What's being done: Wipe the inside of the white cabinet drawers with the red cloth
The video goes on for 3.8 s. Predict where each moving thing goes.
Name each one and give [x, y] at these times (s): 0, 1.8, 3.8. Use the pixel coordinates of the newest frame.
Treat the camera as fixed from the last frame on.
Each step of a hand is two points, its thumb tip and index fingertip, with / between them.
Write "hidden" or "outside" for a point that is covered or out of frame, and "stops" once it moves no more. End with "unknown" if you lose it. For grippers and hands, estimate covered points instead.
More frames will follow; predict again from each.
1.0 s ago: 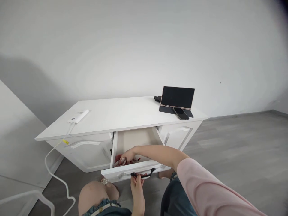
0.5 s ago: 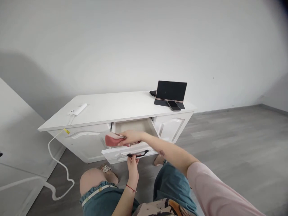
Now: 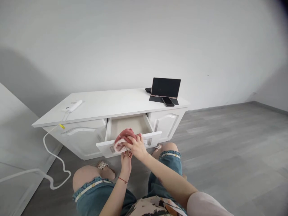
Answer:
red cloth with white pattern: [124, 139] [116, 156] [167, 155]
white drawer with black handle: [130, 139] [131, 140] [129, 125]
left hand: [130, 148]/[128, 147] [119, 160]/[116, 161] [128, 127]/[127, 127]
right hand: [127, 147]/[121, 142] [116, 163]/[112, 160] [165, 155]/[165, 156]

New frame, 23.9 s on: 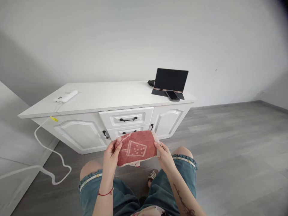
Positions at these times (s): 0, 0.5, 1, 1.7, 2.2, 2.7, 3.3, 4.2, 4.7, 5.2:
red cloth with white pattern: [136, 148] [131, 157] [140, 160] [141, 170] [138, 147] [147, 146] [159, 145] [163, 116] [135, 125] [137, 133]
white drawer with black handle: [128, 118] [128, 118] [128, 118] [128, 118] [128, 118] [128, 118] [127, 118] [128, 131] [129, 138] [128, 140]
left hand: [120, 142]/[120, 139] [135, 143]/[138, 144] unknown
right hand: [155, 142]/[152, 141] [143, 158]/[146, 134] [146, 152]/[142, 149] [142, 159]/[144, 158] [145, 145]/[143, 145] unknown

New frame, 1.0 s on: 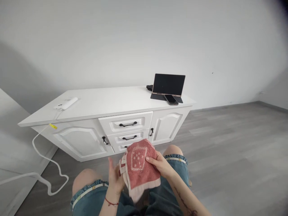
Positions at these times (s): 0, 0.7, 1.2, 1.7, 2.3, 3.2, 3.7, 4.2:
red cloth with white pattern: [140, 167] [141, 178] [138, 154] [148, 152] [159, 151] [162, 121] [134, 130] [137, 138]
white drawer with black handle: [127, 123] [127, 123] [127, 123] [127, 123] [127, 124] [128, 136] [129, 144] [128, 146]
right hand: [146, 159]/[142, 155] [142, 166]/[145, 165] [145, 151]/[143, 151] unknown

